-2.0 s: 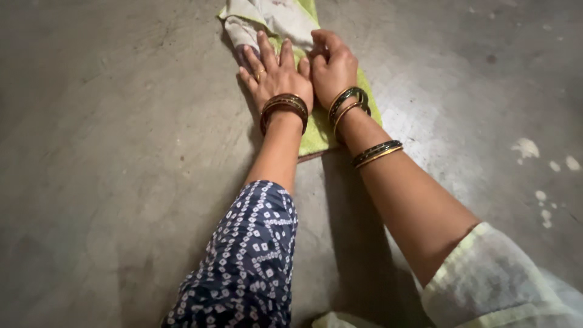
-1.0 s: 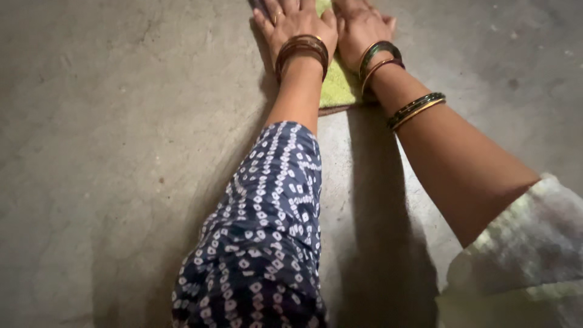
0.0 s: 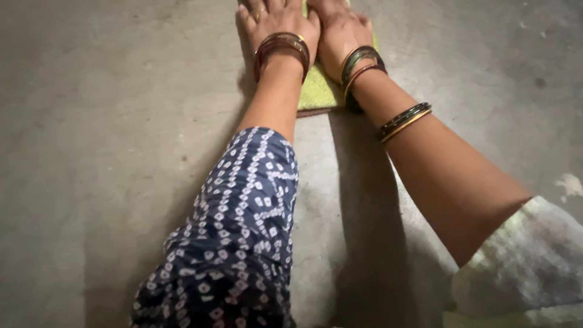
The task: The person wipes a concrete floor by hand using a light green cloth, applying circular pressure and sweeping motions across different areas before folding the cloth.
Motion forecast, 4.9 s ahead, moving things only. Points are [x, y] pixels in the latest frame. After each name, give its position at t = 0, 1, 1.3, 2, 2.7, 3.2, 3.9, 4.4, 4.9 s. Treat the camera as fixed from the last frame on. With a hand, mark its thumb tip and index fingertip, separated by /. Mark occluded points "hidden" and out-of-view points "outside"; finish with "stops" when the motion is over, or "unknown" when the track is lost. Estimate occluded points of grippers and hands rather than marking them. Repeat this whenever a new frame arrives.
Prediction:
light green patterned cloth: [317, 59] [309, 38] [301, 36] [310, 38] [389, 37] [201, 10] [230, 15] [402, 34] [330, 35]
left hand: [306, 10]/outside [304, 9]/outside [323, 29]/outside [333, 27]/outside [435, 37]/outside outside [272, 24]/outside [440, 45]/[412, 0] [370, 65]/[345, 18]
right hand: [315, 19]/[311, 6] [334, 42]/[339, 12] [337, 42]/[351, 21] [399, 70]/[419, 39] [424, 82]/[435, 53] [424, 73]/[436, 47] [423, 74]/[433, 51] [442, 75]/[445, 50] [281, 66]/[292, 19]

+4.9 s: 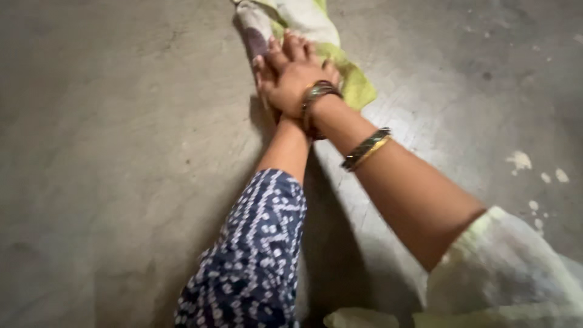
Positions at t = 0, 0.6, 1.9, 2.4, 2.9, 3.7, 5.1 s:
light green patterned cloth: [301, 53] [235, 76] [386, 85] [416, 83] [413, 80] [413, 85] [289, 127]
left hand: [338, 73]/[314, 37] [278, 106]/[246, 73] [251, 153]/[214, 131] [251, 152]/[213, 130] [247, 154]/[210, 132] [250, 153]/[211, 131] [246, 153]/[215, 130]
right hand: [261, 80]/[268, 43] [204, 137]/[201, 85] [355, 124]/[369, 84] [382, 114]/[399, 81] [377, 115]/[394, 82] [378, 114]/[396, 80] [269, 168]/[269, 127]

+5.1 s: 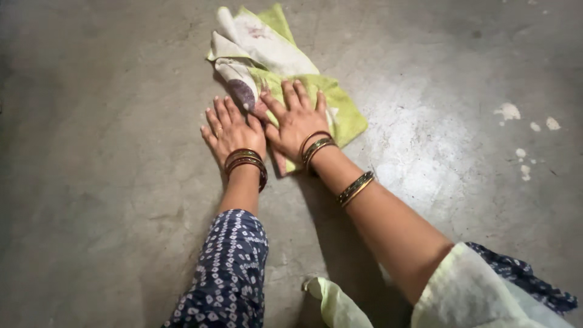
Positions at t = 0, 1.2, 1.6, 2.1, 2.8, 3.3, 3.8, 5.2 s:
light green patterned cloth: [284, 89] [305, 84] [296, 88] [356, 135] [287, 73] [386, 50] [492, 54] [364, 50]
right hand: [268, 125]/[269, 92] [276, 113]/[286, 77] [268, 120]/[278, 84] [335, 178]/[339, 141] [264, 97]/[272, 65] [352, 55]/[367, 37] [463, 67]/[495, 50] [334, 71]/[346, 42]

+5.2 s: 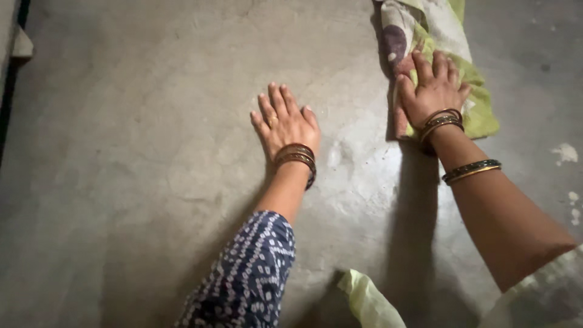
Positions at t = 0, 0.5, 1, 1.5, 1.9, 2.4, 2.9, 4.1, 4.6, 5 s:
light green patterned cloth: [437, 64] [427, 62] [429, 71] [423, 82] [420, 82] [427, 82] [407, 77] hidden [346, 79] [472, 71]
right hand: [400, 80]/[418, 53] [396, 82]/[415, 53] [392, 84]/[415, 56] [383, 93]/[408, 61] [381, 92]/[407, 60] [380, 95]/[407, 63] [362, 89]/[386, 56] unknown

